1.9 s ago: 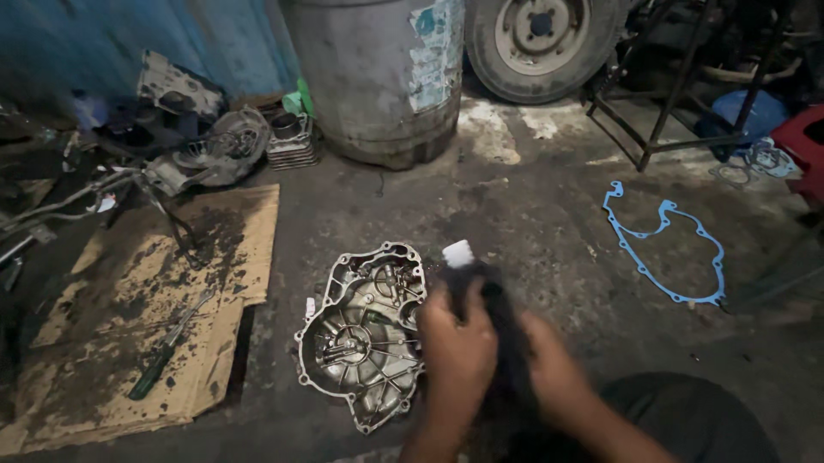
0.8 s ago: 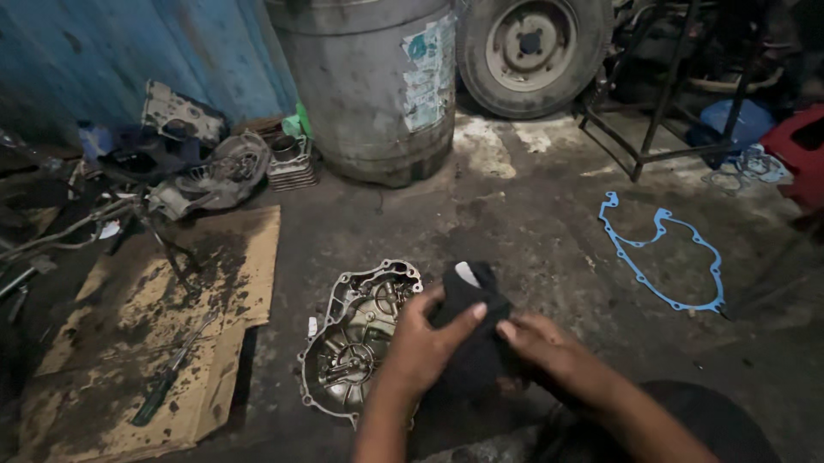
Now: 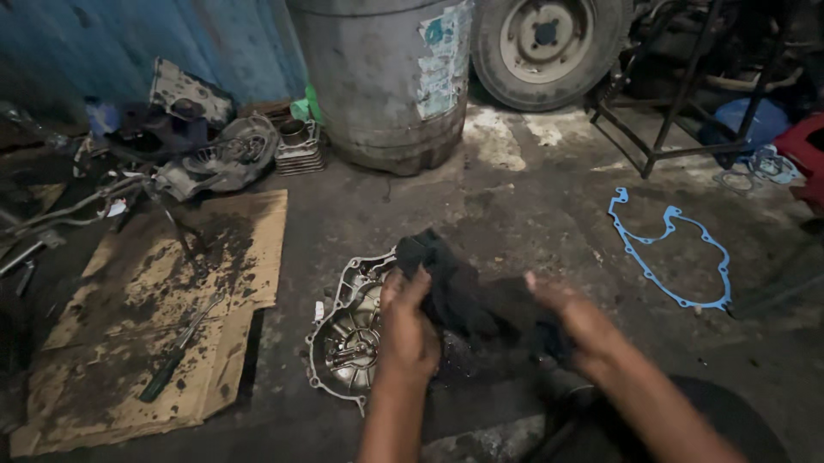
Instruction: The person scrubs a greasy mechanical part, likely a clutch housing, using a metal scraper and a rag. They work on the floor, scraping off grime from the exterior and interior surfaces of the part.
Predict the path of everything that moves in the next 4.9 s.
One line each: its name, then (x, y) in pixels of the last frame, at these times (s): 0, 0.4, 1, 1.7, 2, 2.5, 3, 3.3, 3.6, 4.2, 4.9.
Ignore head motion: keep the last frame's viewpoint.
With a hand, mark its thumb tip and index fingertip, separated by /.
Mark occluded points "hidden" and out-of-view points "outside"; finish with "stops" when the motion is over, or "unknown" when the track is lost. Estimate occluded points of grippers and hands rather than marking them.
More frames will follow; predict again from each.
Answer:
flat metal scraper blade: (478, 281) (468, 276) (485, 283) (481, 286) (459, 280) (525, 263) (513, 255) (505, 251) (486, 253) (424, 271) (466, 284)
black rag: (476, 302) (472, 298) (488, 317) (497, 327) (476, 326) (534, 315) (422, 318) (490, 317) (502, 337) (539, 393) (521, 385)
left hand: (423, 268)/(426, 253) (456, 268)/(440, 252) (478, 269)/(468, 256) (475, 267)/(472, 266) (446, 255)/(441, 256) (542, 302)/(538, 288) (326, 241)/(365, 251) (402, 284)/(377, 255) (446, 263)/(459, 269) (406, 254)/(412, 266) (456, 271)/(459, 291)
right hand: (533, 284)/(512, 292) (515, 312)/(500, 308) (497, 319)/(496, 322) (515, 325)/(520, 333) (500, 368)/(484, 329) (540, 352)/(525, 331) (491, 391)/(504, 351) (530, 325)/(507, 310) (524, 322)/(501, 310) (563, 385)/(529, 350) (500, 346)/(495, 345)

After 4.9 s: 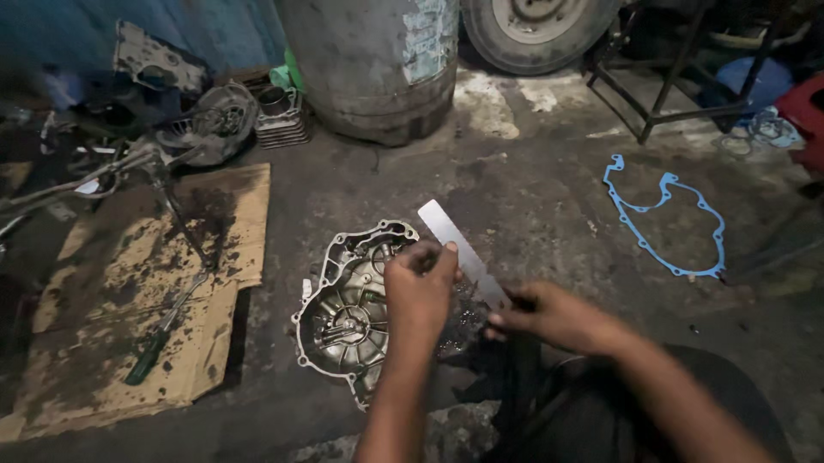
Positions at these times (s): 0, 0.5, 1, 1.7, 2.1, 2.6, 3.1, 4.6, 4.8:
flat metal scraper blade: (465, 257) (510, 274) (536, 258) (537, 250) (556, 236) (566, 238) (531, 246) (465, 271) (470, 275)
metal clutch housing with oil filter: (360, 313) (360, 313) (360, 313) (381, 297) (411, 294) (469, 247) (493, 227) (352, 394) (391, 376)
left hand: (455, 245)/(458, 265) (508, 278)/(504, 278) (330, 303)/(312, 278) (338, 296)/(326, 299) (367, 271)/(352, 256) (405, 269)/(398, 211) (314, 271)/(328, 234) (269, 360)/(279, 321) (283, 357)/(292, 324)
right hand: (500, 321)/(495, 319) (529, 307)/(522, 286) (527, 273)/(533, 263) (523, 271)/(538, 252) (539, 258)/(553, 251) (550, 249)/(563, 240) (526, 253)/(533, 258) (463, 261)/(457, 288) (464, 271)/(462, 292)

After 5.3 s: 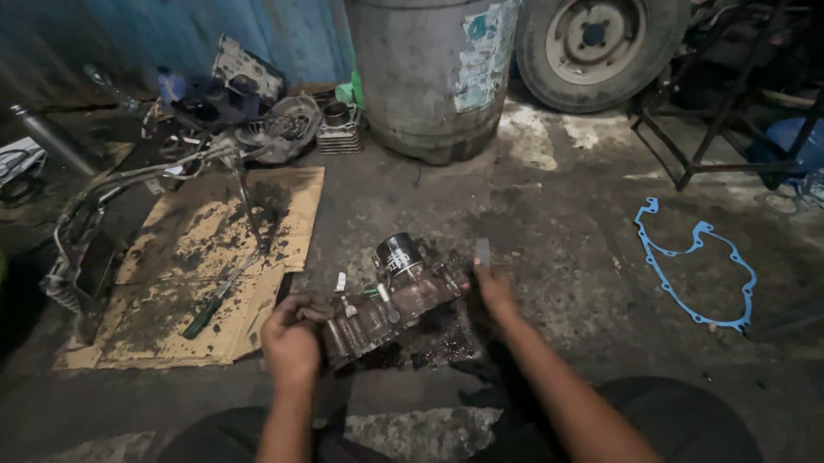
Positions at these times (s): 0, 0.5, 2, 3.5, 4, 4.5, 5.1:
flat metal scraper blade: (483, 265) (463, 304) (551, 274) (476, 275) (464, 276) (459, 270) (459, 289)
metal clutch housing with oil filter: (390, 306) (384, 311) (445, 277) (395, 296) (397, 289) (397, 285) (411, 278)
left hand: (309, 319)/(317, 303) (298, 311)/(297, 305) (361, 253)/(358, 247) (326, 267)/(326, 284) (335, 264)/(343, 280) (358, 269)/(346, 255) (411, 296)/(367, 241)
right hand: (475, 261)/(470, 276) (476, 278)/(454, 304) (525, 271)/(516, 286) (484, 290)/(485, 270) (471, 301)/(470, 282) (466, 290)/(463, 266) (476, 305)/(480, 282)

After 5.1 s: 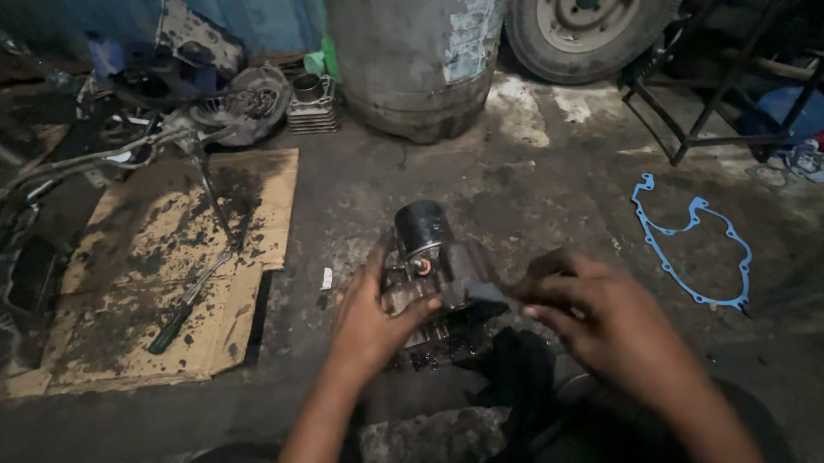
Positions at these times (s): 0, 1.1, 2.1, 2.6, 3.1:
flat metal scraper blade: (505, 300) (555, 270) (560, 278) (542, 268) (504, 301)
metal clutch housing with oil filter: (435, 283) (452, 289) (460, 289) (471, 291) (460, 290)
left hand: (438, 306)/(377, 240) (451, 310)/(389, 229) (461, 313)/(399, 208) (466, 325)/(397, 223) (457, 320)/(393, 215)
right hand: (528, 319)/(529, 290) (545, 289)/(554, 269) (553, 300)/(561, 285) (565, 282)/(567, 268) (544, 314)/(538, 298)

